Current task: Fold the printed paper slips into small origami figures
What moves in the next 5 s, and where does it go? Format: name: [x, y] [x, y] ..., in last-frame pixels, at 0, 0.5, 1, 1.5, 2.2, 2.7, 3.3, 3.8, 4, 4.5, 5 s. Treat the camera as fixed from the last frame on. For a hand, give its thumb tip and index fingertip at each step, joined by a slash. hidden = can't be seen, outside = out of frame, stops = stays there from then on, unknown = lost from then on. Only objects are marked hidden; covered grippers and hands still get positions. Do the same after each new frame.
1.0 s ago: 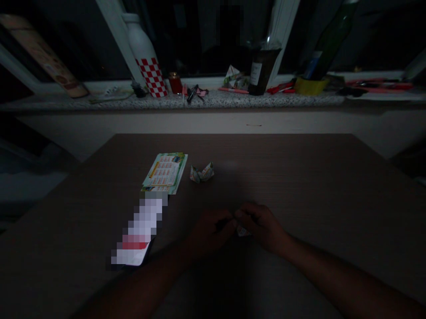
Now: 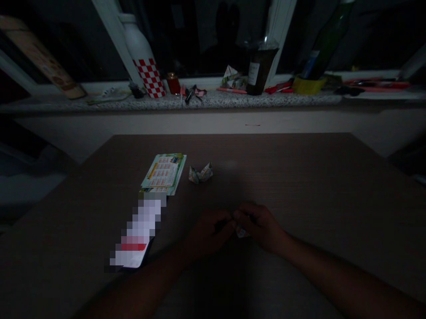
small folded printed paper piece: [242, 230] [240, 230] [242, 231] [240, 230] [239, 224] stops
left hand: [235, 223]/[234, 233] [235, 223]/[233, 233] [236, 224]/[232, 233] [235, 225]/[233, 233] [239, 232]/[233, 237] [239, 230]/[231, 241] stops

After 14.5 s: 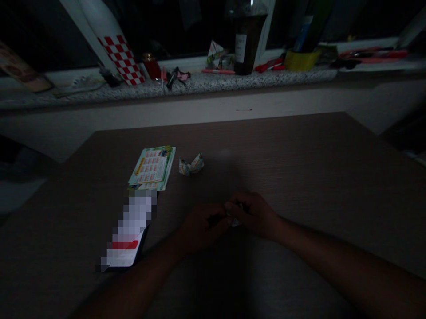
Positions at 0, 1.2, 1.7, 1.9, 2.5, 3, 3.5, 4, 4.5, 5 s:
small folded printed paper piece: [234, 221] [235, 213] [236, 212] [235, 215] [234, 215] [241, 215] [240, 221] [240, 223] [232, 219] [230, 218]
left hand: [232, 221]/[229, 227] [231, 217]/[230, 220] [230, 215]/[230, 217] [229, 216]/[230, 219] [225, 214]/[223, 222] [234, 231]/[231, 237] [234, 221]/[233, 222] [236, 222]/[235, 221] [231, 213]/[232, 220] [228, 210]/[231, 218]
right hand: [226, 205]/[230, 216] [226, 204]/[227, 209] [226, 204]/[228, 212] [227, 203]/[234, 214] [231, 196]/[240, 209] [244, 183]/[240, 196] [238, 192]/[238, 203] [235, 195]/[236, 203] [230, 201]/[233, 211] [230, 208]/[235, 223]

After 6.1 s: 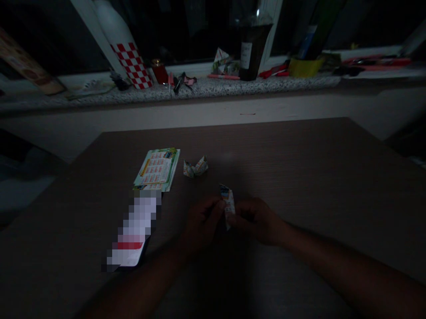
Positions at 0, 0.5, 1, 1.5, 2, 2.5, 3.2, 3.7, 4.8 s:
small folded printed paper piece: [228, 205] [231, 202] [229, 206] [229, 212] [229, 209] [226, 201] [199, 169] [189, 167] [186, 170]
printed paper origami figure: [196, 168] [196, 168] [196, 168] [196, 168] [196, 168] [196, 168] [187, 170] [183, 174] hidden
left hand: [224, 203]/[227, 211] [226, 205]/[228, 210] [222, 208]/[227, 208] [225, 207]/[224, 213] [229, 208]/[230, 209] [228, 203]/[226, 207] [188, 182]/[190, 183] [187, 183]/[180, 172] [190, 181]/[182, 163]
right hand: [227, 219]/[239, 229] [229, 219]/[231, 218] [233, 223]/[237, 234] [233, 210]/[238, 222] [232, 209]/[237, 220] [231, 211]/[225, 202] [201, 174]/[199, 173] [191, 171]/[190, 172] [190, 170]/[189, 171]

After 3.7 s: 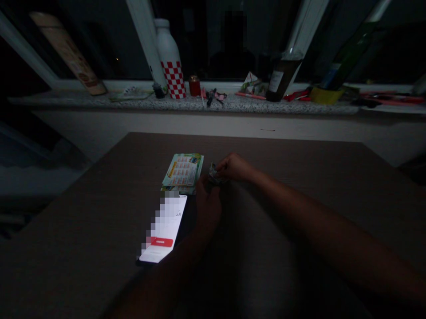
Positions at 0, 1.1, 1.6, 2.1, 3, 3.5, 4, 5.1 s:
small folded printed paper piece: [214, 172] [212, 174] [228, 173] stops
green printed paper slip: [183, 171] [183, 171] [187, 169] [187, 169] [247, 190] [261, 203] stops
left hand: [216, 186]/[210, 175] [222, 185]/[215, 168] [189, 186]/[194, 175] [191, 184]/[188, 182] [253, 184]/[244, 190] [256, 193]/[252, 190] [258, 197]/[252, 192] [254, 194]/[243, 191]
right hand: [218, 176]/[216, 177] [218, 174]/[215, 175] [245, 195]/[239, 194] [251, 210]/[247, 211] [260, 208]/[255, 178] [269, 201]/[263, 189] [265, 204]/[263, 190] [268, 199]/[264, 187]

